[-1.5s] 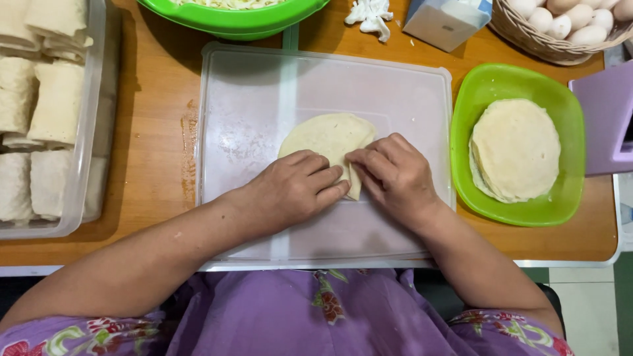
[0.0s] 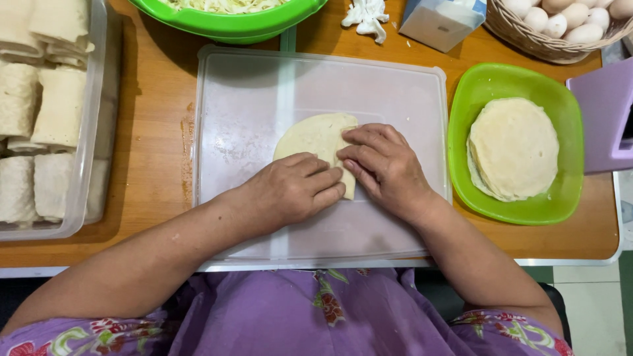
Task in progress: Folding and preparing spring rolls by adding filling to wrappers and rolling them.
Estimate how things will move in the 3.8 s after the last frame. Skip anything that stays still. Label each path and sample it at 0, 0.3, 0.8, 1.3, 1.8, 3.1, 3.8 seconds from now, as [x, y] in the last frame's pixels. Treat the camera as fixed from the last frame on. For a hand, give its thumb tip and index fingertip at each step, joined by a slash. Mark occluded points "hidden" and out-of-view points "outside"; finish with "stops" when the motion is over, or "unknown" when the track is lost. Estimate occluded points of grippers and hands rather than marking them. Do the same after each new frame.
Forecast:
pale spring roll: [321, 146] [325, 148] [329, 145] [324, 153] [323, 150] [341, 157] [341, 153]
left hand: [321, 199]/[336, 188] [324, 198]/[336, 188] [333, 202]/[336, 179] [277, 192]/[277, 156] [284, 176]/[279, 167] [325, 193]/[334, 181] [325, 198]/[339, 188]
right hand: [347, 163]/[344, 152] [353, 176]/[352, 165] [336, 197]/[339, 180] [326, 202]/[317, 175] [317, 206]/[310, 175] [360, 176]/[359, 151] [346, 176]/[347, 155]

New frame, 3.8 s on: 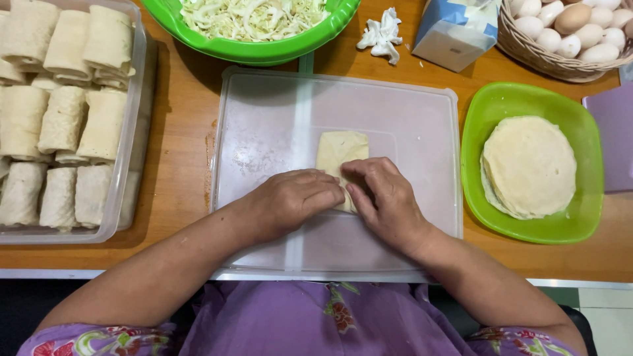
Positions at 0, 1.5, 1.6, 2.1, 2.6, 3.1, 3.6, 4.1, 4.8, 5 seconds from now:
pale spring roll: [341, 163] [338, 154] [339, 154] [339, 155] [340, 153] [338, 147] [338, 158] [337, 165] [339, 153] [337, 154]
left hand: [326, 206]/[339, 197] [332, 161]/[327, 159] [329, 158]/[325, 158] [329, 152]/[325, 147] [321, 189]/[330, 172] [326, 177]/[332, 157] [319, 177]/[325, 168] [328, 172]/[329, 155] [331, 170]/[335, 150] [329, 177]/[338, 147]
right hand: [348, 186]/[347, 165] [352, 168]/[349, 149] [352, 173]/[354, 144] [359, 164]/[356, 156] [344, 192]/[345, 175] [353, 174]/[348, 158] [356, 180]/[349, 168] [351, 177]/[355, 160] [353, 170]/[352, 152] [351, 174]/[349, 155]

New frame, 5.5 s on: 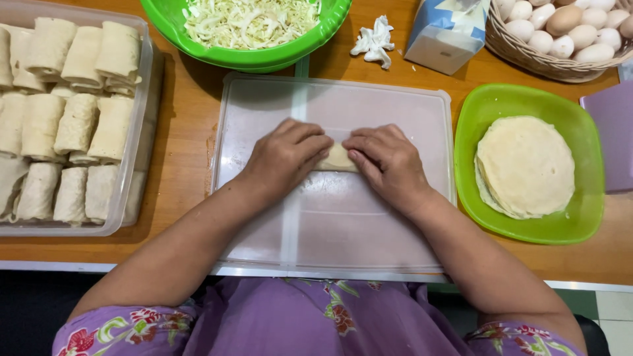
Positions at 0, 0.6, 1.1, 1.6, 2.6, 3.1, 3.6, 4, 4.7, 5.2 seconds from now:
pale spring roll: [336, 158] [333, 153] [343, 138] [33, 39] outside outside hidden hidden hidden hidden
round spring roll wrapper: [525, 166] [525, 166] [525, 166] [525, 166] [525, 166] [525, 166] [525, 166] [525, 166] [507, 161] [509, 164]
left hand: [325, 155]/[329, 142] [322, 170]/[325, 147] [326, 147]/[321, 141] [18, 53]/[34, 56] outside outside [251, 96]/[253, 33] [502, 129]/[527, 99] [518, 115]/[516, 109] [519, 118]/[517, 111]
right hand: [351, 156]/[349, 145] [334, 171]/[333, 137] [340, 156]/[343, 138] [368, 145]/[367, 126] [361, 144]/[360, 125] [365, 145]/[362, 126] [408, 118]/[411, 92] [582, 106]/[585, 96] [543, 127]/[546, 123] [549, 124]/[552, 123]

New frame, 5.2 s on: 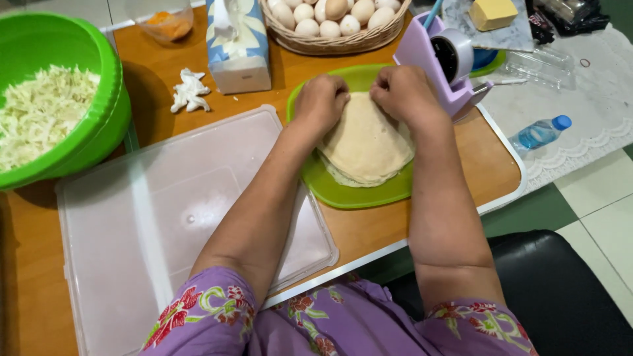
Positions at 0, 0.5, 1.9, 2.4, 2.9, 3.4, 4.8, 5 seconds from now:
round spring roll wrapper: [366, 136] [367, 134] [366, 136] [366, 136] [365, 138] [367, 136] [376, 137] [379, 137]
left hand: [348, 95]/[346, 90] [344, 95]/[343, 88] [328, 91]/[338, 76] [331, 86]/[340, 71] [355, 97]/[348, 72] [350, 107]/[348, 99] [375, 109]/[366, 96] [370, 116]/[369, 99]
right hand: [374, 90]/[379, 87] [374, 84]/[378, 82] [374, 93]/[373, 83] [379, 89]/[372, 79] [360, 96]/[362, 91] [362, 104]/[360, 93] [390, 107]/[397, 106] [390, 105]/[395, 106]

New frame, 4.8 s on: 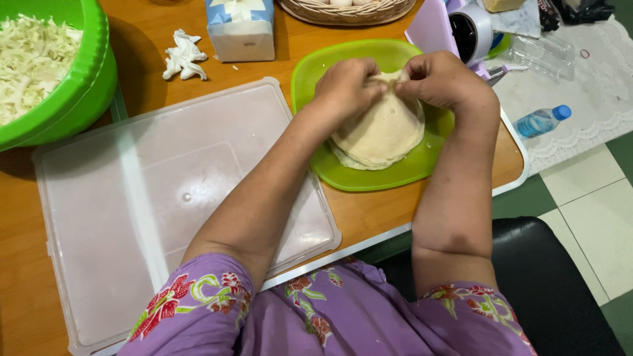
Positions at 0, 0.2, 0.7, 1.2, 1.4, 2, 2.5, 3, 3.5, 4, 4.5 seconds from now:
round spring roll wrapper: [381, 121] [384, 120] [380, 119] [382, 119] [379, 128] [226, 145] [174, 209] [209, 188] [193, 198] [164, 231] [201, 190]
left hand: [384, 90]/[375, 76] [378, 98]/[377, 79] [375, 85]/[376, 83] [381, 90]/[378, 97] [385, 100]/[375, 108] [197, 108]/[208, 113] [144, 231]/[146, 196] [162, 196]/[143, 159] [159, 190]/[143, 168] [125, 226]/[126, 214] [151, 173]/[154, 157]
right hand: [398, 90]/[404, 90] [398, 88]/[403, 90] [402, 83]/[402, 82] [408, 83]/[403, 77] [409, 89]/[400, 79] [252, 101]/[251, 96] [215, 195]/[201, 179] [197, 155]/[193, 142] [173, 173]/[171, 164] [192, 186]/[185, 164] [219, 143]/[210, 131]

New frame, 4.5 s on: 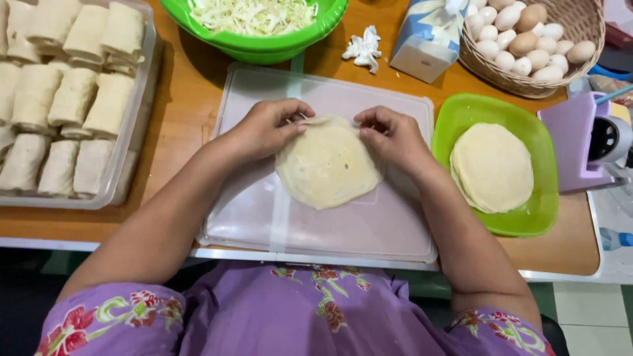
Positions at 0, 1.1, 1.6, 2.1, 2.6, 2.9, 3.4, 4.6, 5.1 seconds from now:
round spring roll wrapper: [328, 162] [328, 156] [334, 155] [344, 176] stops
crumpled white tissue: [365, 44] [365, 44] [365, 44] [382, 48] [403, 24] [370, 32] [396, 36] [363, 60] [417, 30]
left hand: [306, 130]/[312, 118] [331, 216]/[331, 205] [342, 205]/[339, 192] [325, 130]/[329, 98] [329, 132]/[336, 100] [315, 79]/[328, 62] [364, 53]/[382, 51] [306, 3]/[370, 15] [334, 21]/[403, 40]
right hand: [363, 132]/[360, 120] [374, 171]/[373, 154] [384, 156]/[384, 145] [387, 39]/[393, 17] [402, 26]/[407, 23] [376, 56]/[381, 28] [397, 52]/[403, 47] [367, 80]/[371, 69] [413, 52]/[417, 41]

